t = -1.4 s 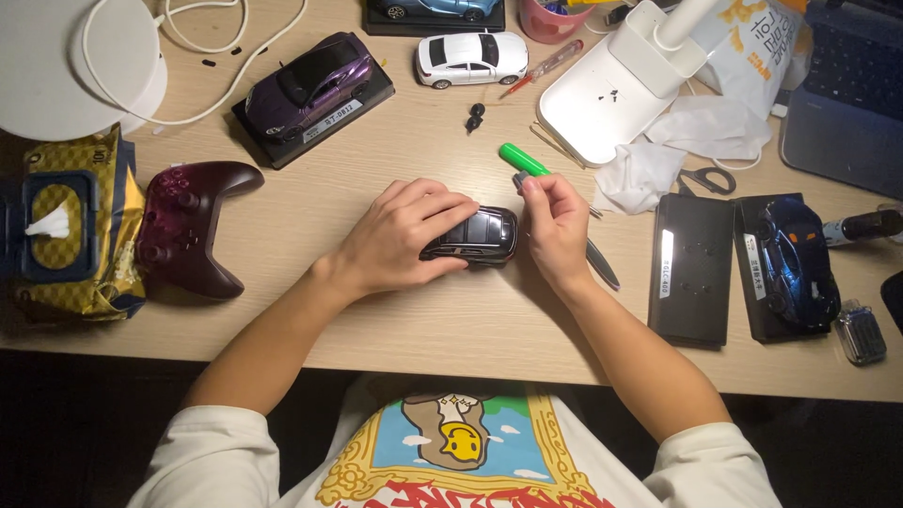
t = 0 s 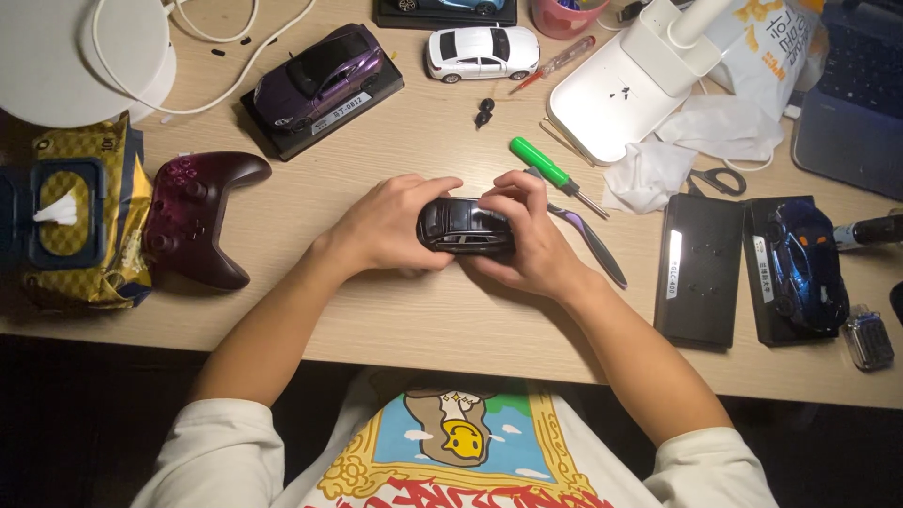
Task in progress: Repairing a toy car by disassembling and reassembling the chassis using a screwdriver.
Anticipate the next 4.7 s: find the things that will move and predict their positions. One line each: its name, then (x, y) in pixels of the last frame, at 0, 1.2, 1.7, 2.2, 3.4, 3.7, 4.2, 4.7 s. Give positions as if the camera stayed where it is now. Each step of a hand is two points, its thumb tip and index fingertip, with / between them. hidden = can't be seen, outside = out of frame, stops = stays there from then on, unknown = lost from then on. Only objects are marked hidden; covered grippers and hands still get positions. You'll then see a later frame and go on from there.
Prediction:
black toy car: (467, 227) (480, 215) (479, 205) (481, 190) (401, 170) (406, 173) (410, 175) (423, 185)
left hand: (441, 260)/(458, 184) (471, 240)/(477, 194) (460, 224)/(459, 177) (437, 211)/(444, 195) (398, 166)/(417, 140) (405, 168)/(420, 140) (408, 172)/(424, 144) (426, 188)/(441, 157)
right hand: (466, 254)/(479, 196) (484, 229)/(519, 183) (497, 218)/(525, 173) (520, 199)/(516, 180) (463, 266)/(459, 256) (490, 232)/(497, 233) (650, 94)/(651, 84) (645, 102)/(637, 96)

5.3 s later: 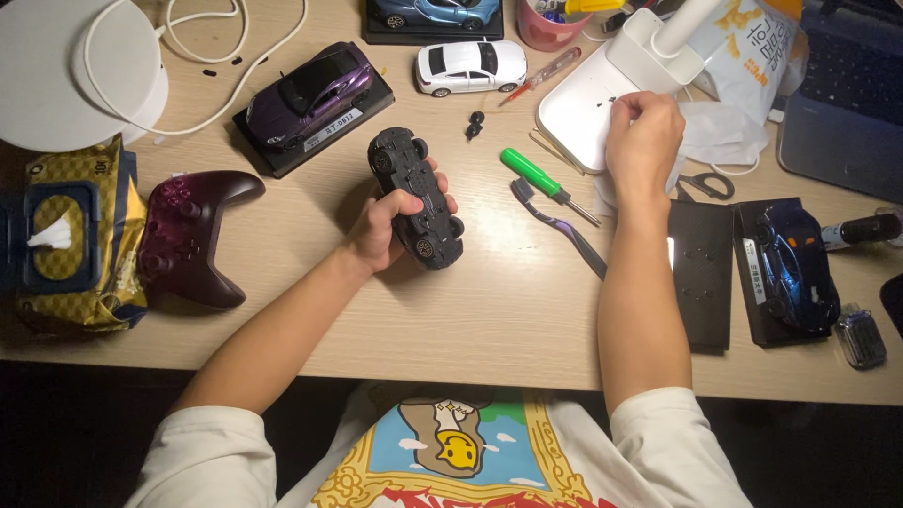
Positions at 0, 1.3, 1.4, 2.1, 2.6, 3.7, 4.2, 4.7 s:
tiny black screw: (614, 104) (438, 187) (437, 187) (438, 204) (437, 202) (436, 193) hidden hidden
left hand: (418, 201)/(433, 169) (396, 209)/(429, 173) (397, 207)/(429, 172) (419, 222)/(451, 182) (415, 220)/(447, 183) (409, 215)/(442, 172) (409, 214)/(442, 176) (415, 216)/(447, 184)
right hand: (626, 104)/(620, 105) (442, 195)/(440, 180) (443, 193)/(441, 180) (443, 213)/(444, 200) (442, 209)/(443, 197) (445, 197)/(443, 187) (476, 166)/(474, 160) (607, 107)/(605, 102)

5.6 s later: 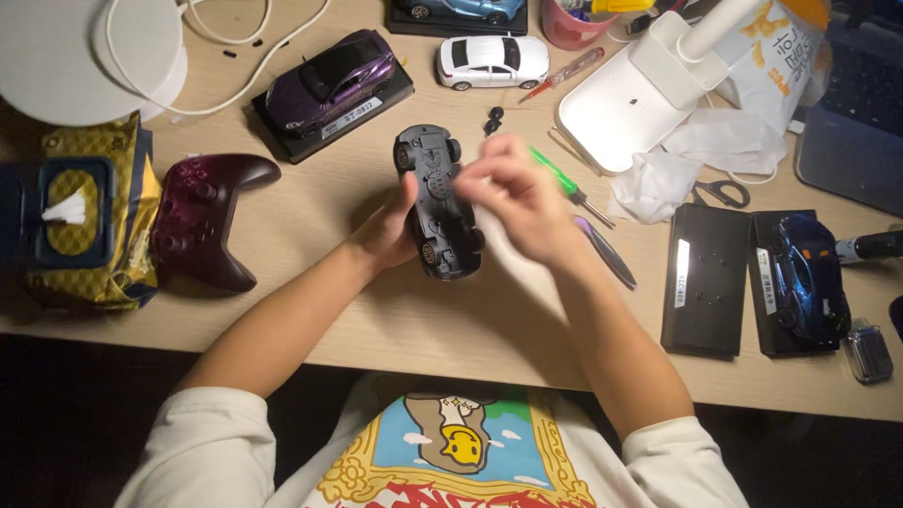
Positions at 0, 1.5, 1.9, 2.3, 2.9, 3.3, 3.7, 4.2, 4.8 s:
green-handled screwdriver: (566, 183) (566, 183) (566, 183) (566, 183) (566, 183) (566, 183) (540, 167) (565, 124) (509, 162)
tiny black screw: (454, 183) (426, 194) (425, 190) (426, 190) (430, 186) hidden hidden hidden hidden
left hand: (410, 168)/(474, 163) (420, 165)/(436, 193) (423, 170)/(451, 186) (426, 170)/(453, 187) (418, 166)/(469, 164) (411, 161)/(463, 160) (409, 144)/(473, 164) (430, 145)/(484, 184) (435, 151)/(479, 181)
right hand: (465, 187)/(460, 180) (429, 200)/(432, 193) (430, 197)/(431, 195) (432, 196)/(434, 199) (433, 189)/(443, 185) (557, 122)/(561, 133) (555, 167)/(558, 156) (566, 130)/(568, 92) (521, 170)/(546, 124)

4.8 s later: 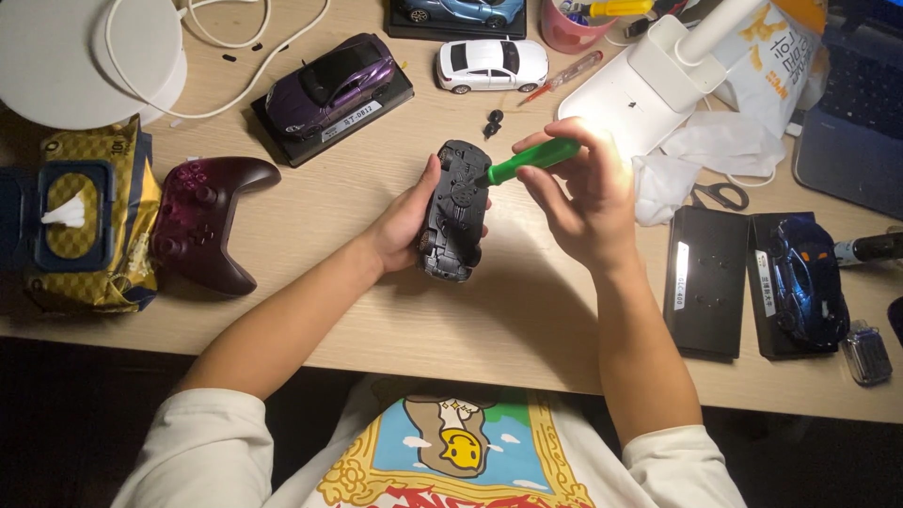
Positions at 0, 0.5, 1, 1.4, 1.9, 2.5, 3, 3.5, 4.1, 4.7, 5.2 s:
green-handled screwdriver: (516, 165) (507, 166) (510, 163) (507, 163) (512, 193) (513, 195) (515, 187) (520, 185) (511, 190) stops
right hand: (525, 172)/(550, 126) (523, 169)/(546, 125) (530, 167)/(554, 124) (522, 168)/(546, 125) (537, 183)/(553, 186) (532, 189)/(558, 185) (567, 179)/(556, 165) (551, 185)/(552, 162) (541, 198)/(545, 173) (526, 183)/(543, 187) (533, 198)/(541, 174)

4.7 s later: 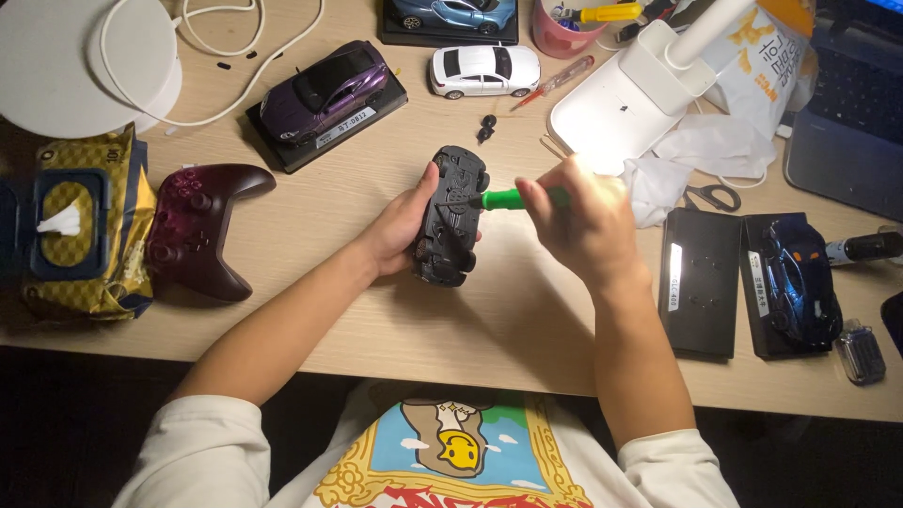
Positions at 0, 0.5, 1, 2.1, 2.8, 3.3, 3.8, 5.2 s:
green-handled screwdriver: (505, 200) (502, 198) (501, 198) (506, 196) (505, 198) (507, 204) (514, 198) (535, 200)
right hand: (519, 187)/(536, 190) (526, 201)/(533, 178) (521, 194)/(536, 187) (531, 194)/(536, 166) (536, 200)/(545, 184) (514, 215)/(528, 190) (525, 190)/(535, 176) (536, 174)/(567, 189)

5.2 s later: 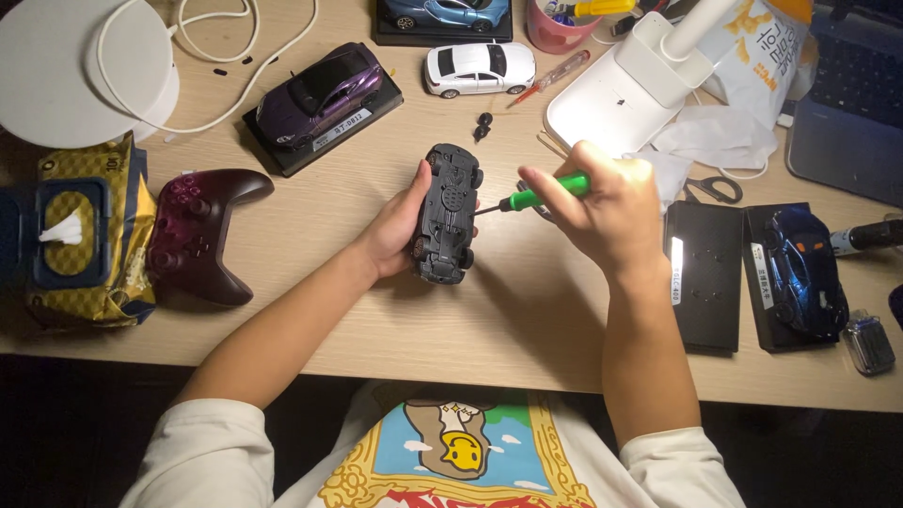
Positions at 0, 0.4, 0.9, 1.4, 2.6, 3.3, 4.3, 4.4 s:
right hand: (530, 172)/(562, 186) (539, 174)/(579, 179) (542, 185)/(572, 171) (550, 177)/(567, 158) (561, 171)/(580, 160) (545, 175)/(585, 179) (539, 190)/(577, 185) (553, 186)/(562, 160)

